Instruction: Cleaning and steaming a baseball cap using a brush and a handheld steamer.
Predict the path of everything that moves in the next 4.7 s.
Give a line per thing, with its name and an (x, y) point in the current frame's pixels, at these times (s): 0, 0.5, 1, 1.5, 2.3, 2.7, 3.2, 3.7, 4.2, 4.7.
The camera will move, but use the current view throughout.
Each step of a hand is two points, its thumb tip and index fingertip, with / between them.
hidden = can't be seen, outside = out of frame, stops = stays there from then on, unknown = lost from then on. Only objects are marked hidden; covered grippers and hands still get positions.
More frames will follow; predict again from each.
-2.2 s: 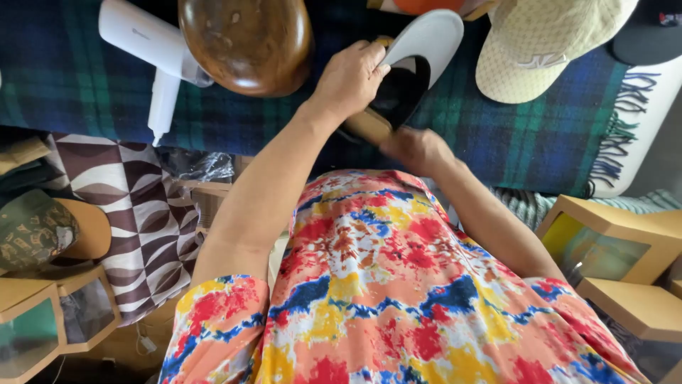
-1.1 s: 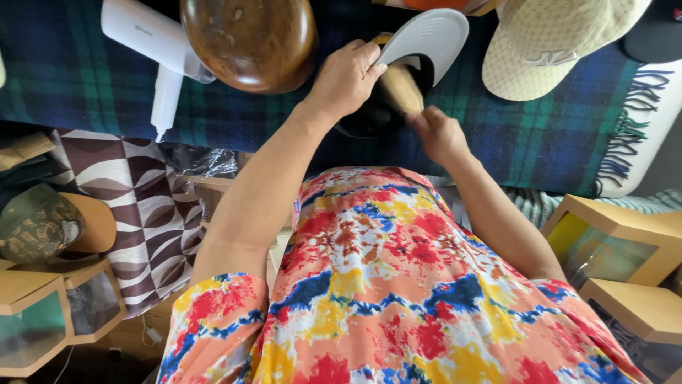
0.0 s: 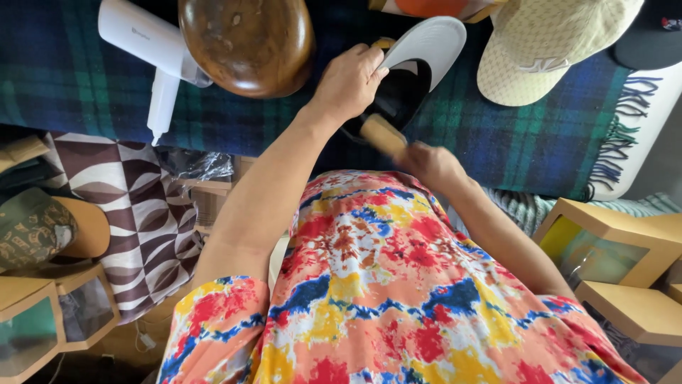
black baseball cap with grey brim: (405, 75) (411, 66) (367, 98) (386, 91) (392, 87) (389, 90) (397, 86) (382, 92) (395, 86) (383, 89)
wooden bristle brush: (390, 141) (419, 125) (443, 82) (481, 68) (367, 125) (405, 111) (364, 110) (390, 114) (365, 111) (391, 116)
left hand: (384, 70)/(375, 70) (368, 62)/(351, 74) (353, 161)/(343, 143) (346, 129)/(343, 128) (354, 139)/(350, 129) (351, 139)/(349, 132) (349, 129)/(342, 120) (353, 136)/(344, 128) (354, 131)/(347, 121) (351, 132)/(340, 121)
right hand: (399, 165)/(411, 160) (418, 152)/(432, 156) (411, 115)/(422, 112) (433, 101)/(453, 93) (388, 151)/(382, 123) (411, 133)/(411, 122) (376, 131)/(373, 114) (410, 139)/(406, 133) (382, 136)/(377, 118) (410, 146)/(402, 136)

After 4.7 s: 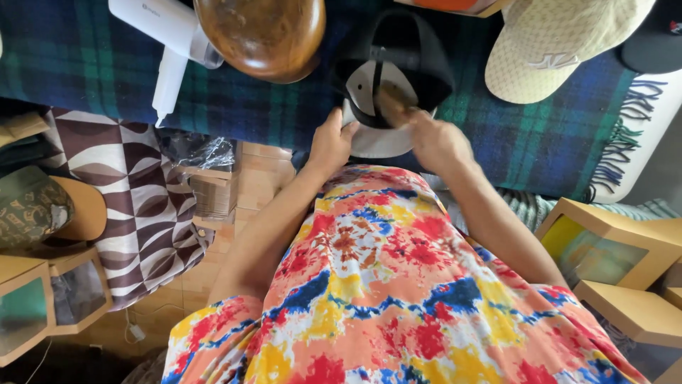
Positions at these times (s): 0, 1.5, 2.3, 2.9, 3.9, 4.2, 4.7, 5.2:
black baseball cap with grey brim: (390, 81) (389, 85) (373, 97) (385, 86) (382, 82) (382, 82) (377, 77) (375, 76)
wooden bristle brush: (396, 109) (373, 101) (378, 113) (408, 96) (417, 80) (427, 98) (417, 94) (415, 70)
left hand: (356, 122)/(345, 112) (347, 106)/(335, 89) (341, 134)/(332, 127) (349, 126)/(339, 118) (342, 115)/(332, 107) (341, 105)/(331, 92) (330, 103)/(298, 75) (338, 109)/(332, 104)
right hand: (414, 140)/(406, 130) (394, 122)/(386, 113) (396, 121)/(407, 118) (412, 122)/(421, 124) (410, 108)/(417, 118) (421, 122)/(429, 132) (417, 113)/(423, 128) (410, 94)/(418, 106)

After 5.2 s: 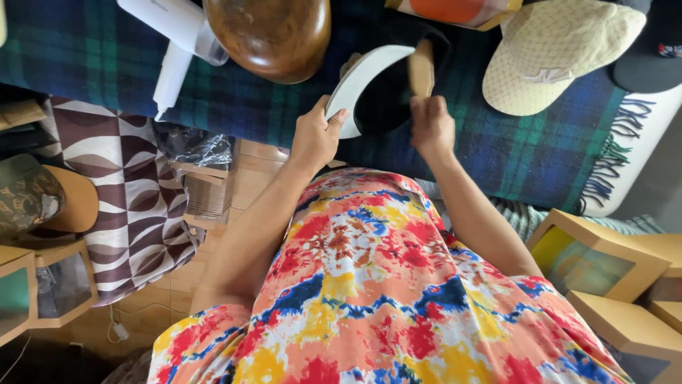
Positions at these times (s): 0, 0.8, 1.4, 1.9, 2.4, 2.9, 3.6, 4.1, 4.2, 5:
black baseball cap with grey brim: (384, 79) (394, 87) (405, 66) (401, 70) (417, 67) (407, 112) (409, 113) (409, 114) (405, 114) (419, 97)
wooden bristle brush: (422, 77) (374, 138) (393, 91) (389, 111) (509, 73) (430, 47) (391, 78) (381, 99) (424, 61) (458, 53)
left hand: (345, 109)/(340, 104) (353, 113)/(345, 106) (389, 48)/(401, 21) (383, 54)/(383, 39) (368, 68)/(365, 68) (360, 129)/(359, 111) (364, 140)/(361, 128) (364, 143)/(361, 133) (365, 143)/(361, 132) (384, 94)/(376, 78)
right hand: (416, 100)/(424, 112) (381, 158)/(395, 159) (395, 103)/(411, 110) (404, 130)/(418, 126) (501, 114)/(510, 135) (434, 79)/(430, 94) (402, 105)/(405, 126) (397, 135)/(404, 146) (418, 100)/(416, 117) (453, 82)/(447, 99)

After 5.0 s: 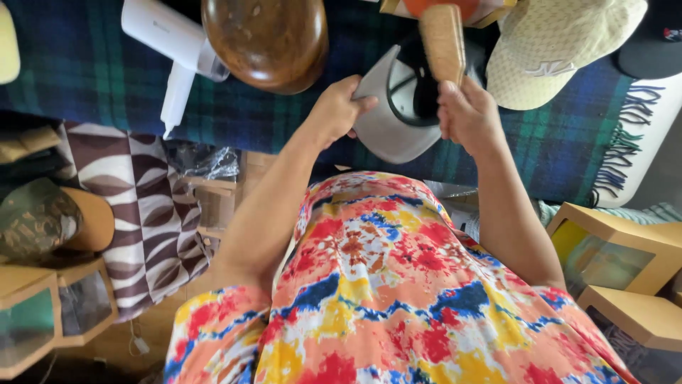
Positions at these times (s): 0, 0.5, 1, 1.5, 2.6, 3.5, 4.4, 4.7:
black baseball cap with grey brim: (411, 98) (386, 77) (379, 72) (409, 73) (343, 117) (290, 50) (306, 99) (312, 99)
wooden bristle brush: (445, 51) (446, 102) (404, 127) (461, 89) (431, 90) stops
left hand: (376, 98)/(368, 83) (352, 112)/(349, 102) (346, 114)/(343, 103) (395, 144)/(406, 124) (303, 169)/(297, 144) outside (237, 115)/(241, 111) (267, 136)/(267, 136)
right hand: (444, 81)/(439, 97) (444, 124)/(443, 140) (413, 146)/(417, 155) (408, 117)/(422, 123) (404, 95)/(406, 88) outside (352, 127)/(358, 112) (333, 137)/(341, 122)

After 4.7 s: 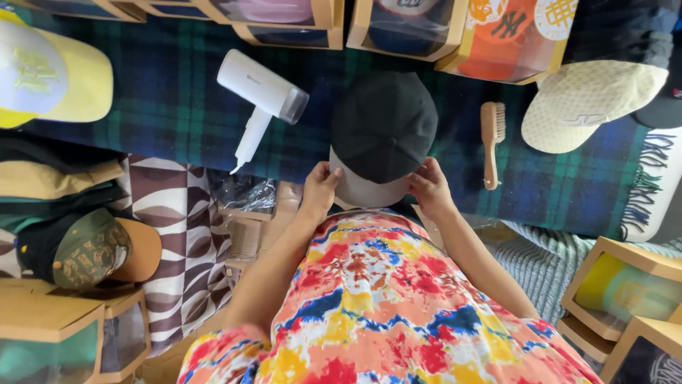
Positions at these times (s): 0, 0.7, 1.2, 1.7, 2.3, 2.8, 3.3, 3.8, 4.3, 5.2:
wooden bristle brush: (491, 141) (491, 141) (491, 141) (493, 136) (446, 103) (438, 113) (403, 127) (424, 92) (438, 98) (439, 154)
left hand: (339, 170)/(338, 170) (366, 66)/(378, 83) (355, 195)/(351, 202) (338, 192)/(325, 190) (401, 171)/(396, 155) (400, 159)/(391, 149) (399, 160)/(391, 149) (395, 164)/(389, 148) stops
right hand: (405, 173)/(413, 160) (408, 73)/(402, 72) (370, 67)/(375, 64) (466, 154)/(496, 144) (452, 137)/(463, 112) (450, 153)/(459, 127) (428, 163)/(432, 135) (442, 128)/(448, 101) (447, 132)/(446, 114) (434, 176)/(430, 178)

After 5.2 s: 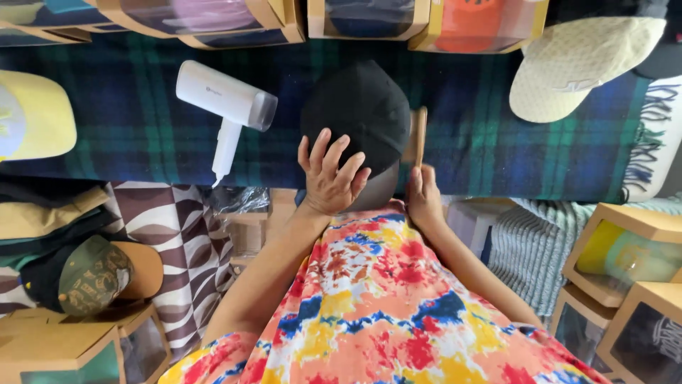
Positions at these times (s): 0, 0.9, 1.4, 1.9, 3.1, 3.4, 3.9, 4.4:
wooden bristle brush: (418, 145) (379, 78) (413, 88) (424, 73) (359, 73) (305, 43) (307, 51) (361, 102)
left hand: (368, 173)/(362, 154) (368, 173)/(361, 155) (366, 175)/(361, 157) (365, 174)/(362, 155) (346, 94)/(335, 98) (297, 68)/(295, 64) (302, 68)/(295, 61) (347, 107)/(326, 108)
right hand: (416, 169)/(414, 169) (415, 99)/(414, 89) (437, 104)/(430, 96) (448, 108)/(434, 116) (340, 160)/(339, 149) (338, 157)/(337, 150) (339, 159)/(339, 152) (345, 171)/(342, 158)

